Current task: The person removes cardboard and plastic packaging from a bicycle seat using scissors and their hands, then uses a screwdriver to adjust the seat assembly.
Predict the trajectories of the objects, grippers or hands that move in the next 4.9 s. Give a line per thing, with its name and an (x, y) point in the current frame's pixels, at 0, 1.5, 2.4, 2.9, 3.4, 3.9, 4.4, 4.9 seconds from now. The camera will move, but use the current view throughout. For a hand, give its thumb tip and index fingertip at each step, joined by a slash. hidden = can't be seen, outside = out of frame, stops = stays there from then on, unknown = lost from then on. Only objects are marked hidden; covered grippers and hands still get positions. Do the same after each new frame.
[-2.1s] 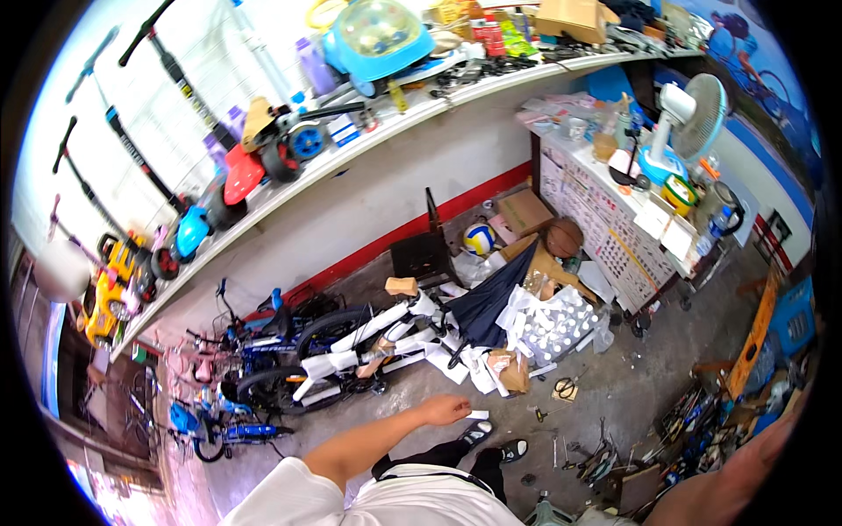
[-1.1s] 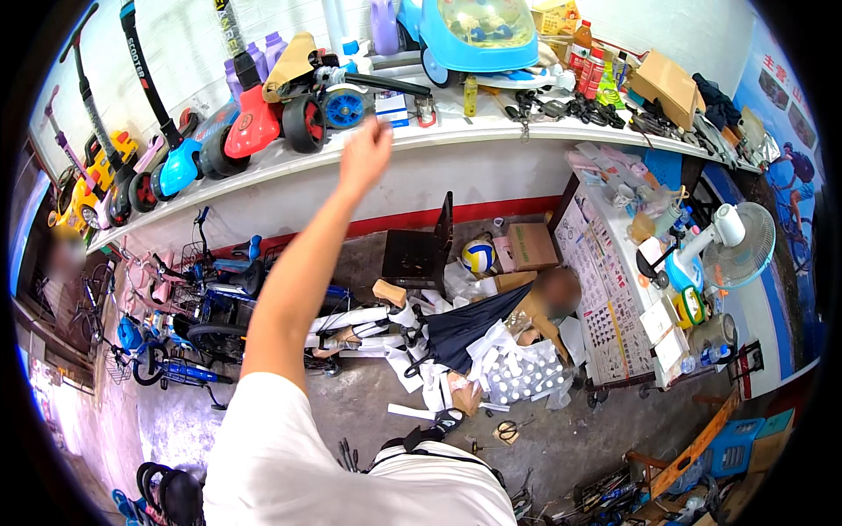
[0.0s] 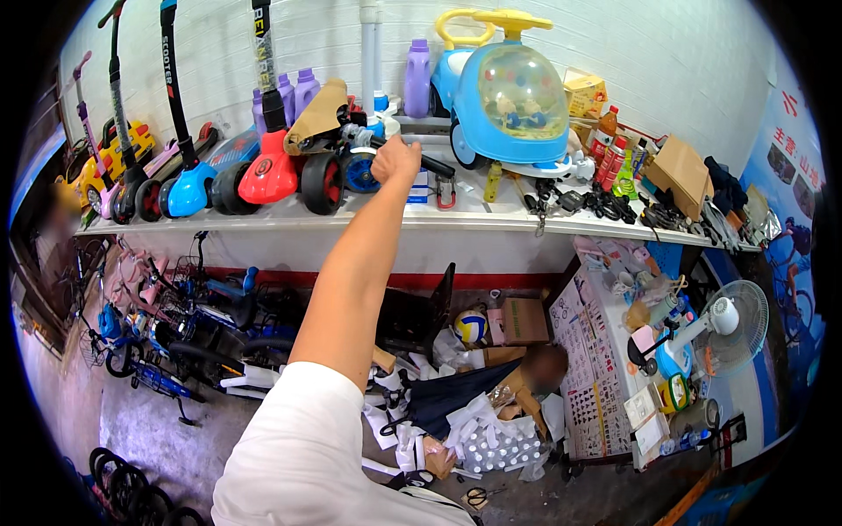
cardboard-wrapped bicycle seat with post: (322, 116) (488, 406) (502, 435) (496, 436) (479, 448) (495, 458) (455, 449) (494, 463)
left hand: (416, 145)/(403, 147) (446, 442)/(428, 434) (446, 471)/(430, 459) (443, 481)/(427, 466) (445, 481)/(430, 467) (446, 494)/(435, 479) (420, 472)/(406, 466) (441, 497)/(426, 484)
right hand: outside (471, 452)/(503, 412) (536, 424)/(503, 382) (511, 425)/(490, 390) (512, 429)/(504, 400) (514, 430)/(493, 411) (483, 430)/(485, 412) (505, 431)/(497, 424)

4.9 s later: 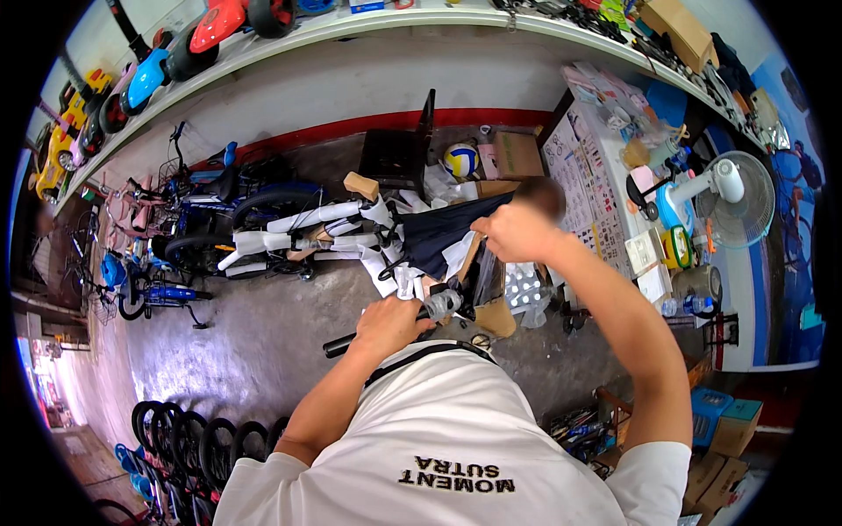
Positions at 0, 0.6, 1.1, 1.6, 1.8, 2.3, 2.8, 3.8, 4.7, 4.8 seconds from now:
cardboard-wrapped bicycle seat with post: (483, 274) (487, 254) (468, 230) (443, 194) (444, 180) (441, 178) (444, 181) (468, 185) (491, 206) (486, 204)
left hand: (432, 326)/(416, 312) (422, 316)/(409, 297) (419, 302)/(402, 286) (410, 284)/(412, 288) (412, 284)/(417, 286) (415, 286)/(422, 290) (417, 284)/(422, 289) (436, 282)/(427, 285) (431, 277)/(421, 271) (428, 277)/(418, 271)
right hand: (494, 239)/(485, 233) (534, 227)/(520, 209) (483, 264)/(506, 198) (537, 243)/(543, 238) (488, 245)/(507, 221) (468, 198)/(479, 189) (473, 208)/(466, 203) (495, 206)/(493, 206) (497, 221)/(490, 224) (494, 223)/(487, 224)

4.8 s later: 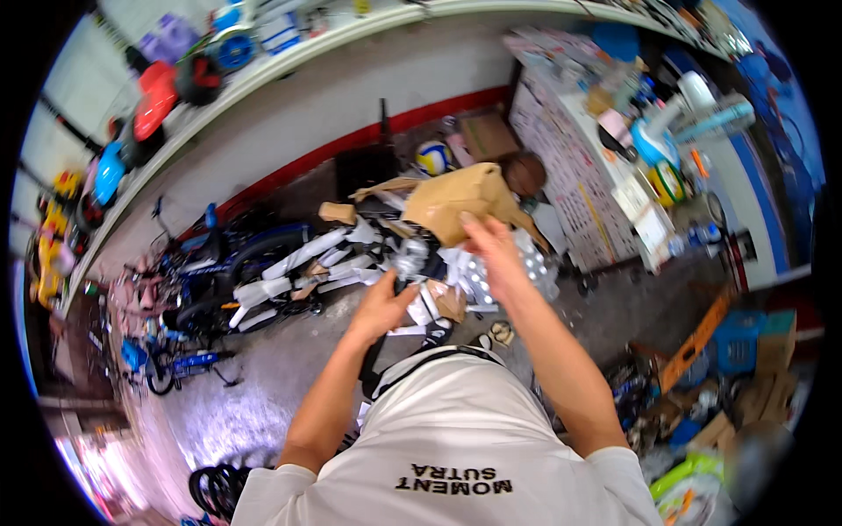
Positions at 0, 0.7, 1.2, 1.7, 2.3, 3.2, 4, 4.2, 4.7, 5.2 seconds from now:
cardboard-wrapped bicycle seat with post: (454, 201) (491, 295) (531, 313) (567, 325) (567, 324) (564, 312) (575, 337) (575, 334) (582, 326) (574, 327)
black-handled scissors: (501, 333) (501, 333) (501, 333) (501, 333) (501, 333) (501, 333) (501, 333) (501, 333) (501, 333) (512, 348)
small dark wooden stool: hidden (560, 447) (560, 447) (560, 447) (560, 447) (561, 436) (557, 429) stops
left hand: (417, 288)/(408, 284) (442, 315)/(433, 312) (471, 334)/(455, 325) (532, 377)/(529, 387) (524, 403)/(517, 407) (567, 430)/(558, 443) (542, 402)/(535, 402) (526, 391)/(521, 391) (497, 338)/(494, 333) (511, 358)/(504, 358)
right hand: (464, 218)/(460, 220) (473, 301)/(471, 300) (528, 316)/(519, 318) (578, 324)/(576, 327) (586, 322)/(582, 317) (591, 308)/(582, 298) (579, 338)/(578, 329) (579, 335)/(579, 330) (598, 328)/(598, 318) (591, 322)/(592, 319)

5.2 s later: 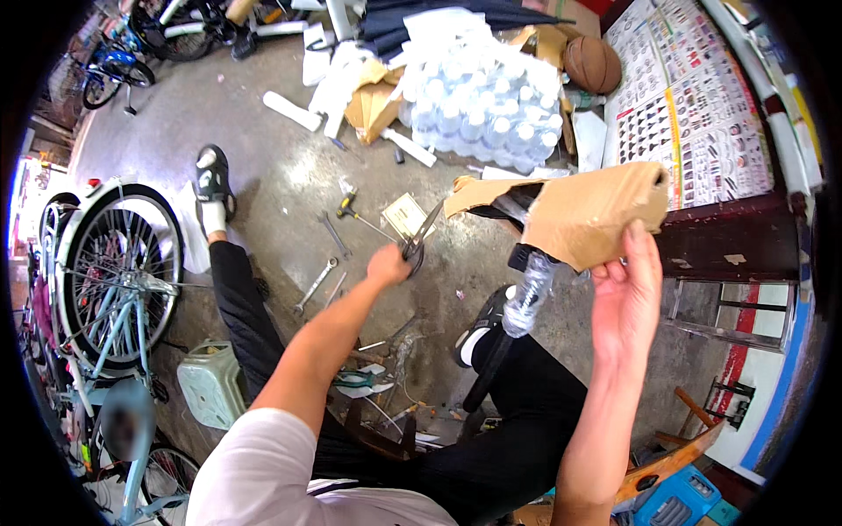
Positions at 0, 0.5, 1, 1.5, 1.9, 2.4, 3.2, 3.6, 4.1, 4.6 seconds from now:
cardboard-wrapped bicycle seat with post: (581, 214) (574, 195) (584, 203) (582, 202) (571, 179) (577, 117) (534, 111) (561, 89) (574, 96) (622, 151)
black-handled scissors: (418, 242) (396, 343) (424, 342) (408, 374) (431, 378) (402, 424) (409, 394) (337, 360) (260, 392) (269, 372)
left hand: (408, 266)/(400, 259) (404, 354)/(389, 337) (424, 358)/(405, 330) (432, 372)/(424, 349) (461, 392)/(457, 361) (448, 428)/(456, 393) (439, 410)/(441, 369) (348, 356)/(330, 324) (237, 287)/(215, 225) (238, 286)/(222, 223)
right hand: (636, 224)/(634, 230) (609, 189)/(593, 196) (656, 206)/(634, 197) (644, 196)/(619, 201) (591, 212)/(585, 186) (583, 233)/(557, 228) (518, 229)/(458, 277) (559, 221)/(517, 254) (598, 217)/(526, 247) (583, 218)/(553, 236)

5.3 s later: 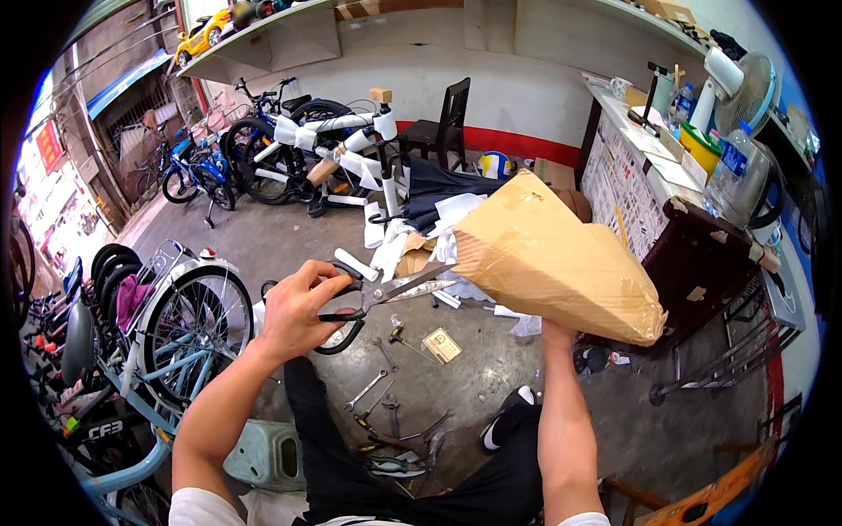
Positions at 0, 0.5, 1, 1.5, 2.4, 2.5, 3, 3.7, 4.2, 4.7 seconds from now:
cardboard-wrapped bicycle seat with post: (553, 260) (556, 253) (548, 299) (506, 304) (470, 294) (470, 290) (486, 271) (497, 268) (491, 268) (502, 266)
black-handled scissors: (371, 297) (381, 352) (427, 399) stops
left hand: (343, 315)/(345, 283) (396, 367)/(380, 364) (431, 415)/(419, 409) (401, 318)/(384, 289) (442, 309)/(425, 293) (442, 305)/(422, 290) (442, 286)/(419, 271) (448, 285)/(432, 277) (445, 285)/(432, 279) (464, 300)/(463, 284)
right hand: (534, 296)/(554, 280) (553, 297)/(567, 279) (580, 315)/(578, 299) (508, 326)/(517, 296) (482, 296)/(490, 286) (478, 295)/(489, 285) (486, 275)/(517, 267) unknown

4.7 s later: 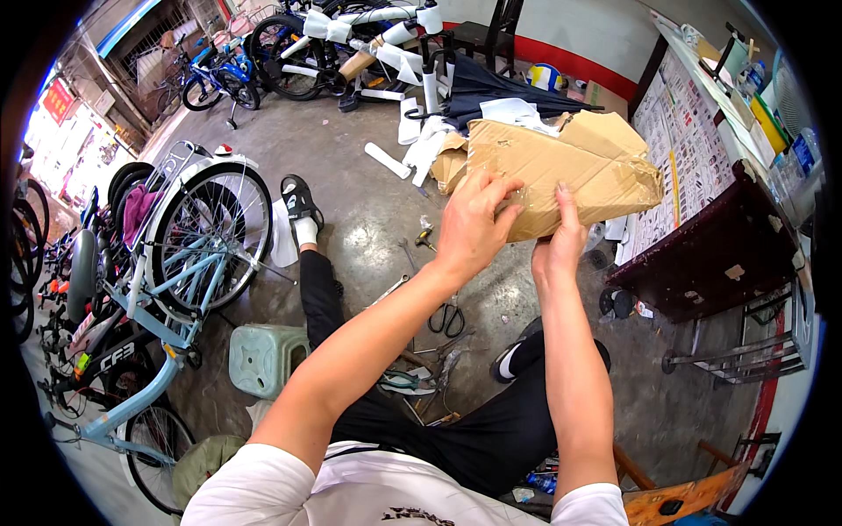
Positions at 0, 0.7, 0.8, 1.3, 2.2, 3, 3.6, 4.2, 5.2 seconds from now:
cardboard-wrapped bicycle seat with post: (559, 175) (567, 183) (566, 182) (565, 175) (574, 177) (577, 180) (580, 188) stops
left hand: (512, 207)/(514, 187) (523, 213)/(523, 196) (522, 214)/(521, 198) (519, 210)/(515, 201) (515, 209)/(518, 201) (526, 228)/(519, 197) (523, 267)/(532, 263) (520, 286)/(529, 282) (517, 307)/(521, 304)
right hand: (563, 187)/(576, 176) (567, 195)/(585, 187) (567, 195)/(583, 185) (557, 193)/(587, 186) (571, 190)/(594, 182) (581, 188)/(596, 180) (585, 189)/(601, 184) (583, 193)/(596, 191) (589, 196)/(589, 189)

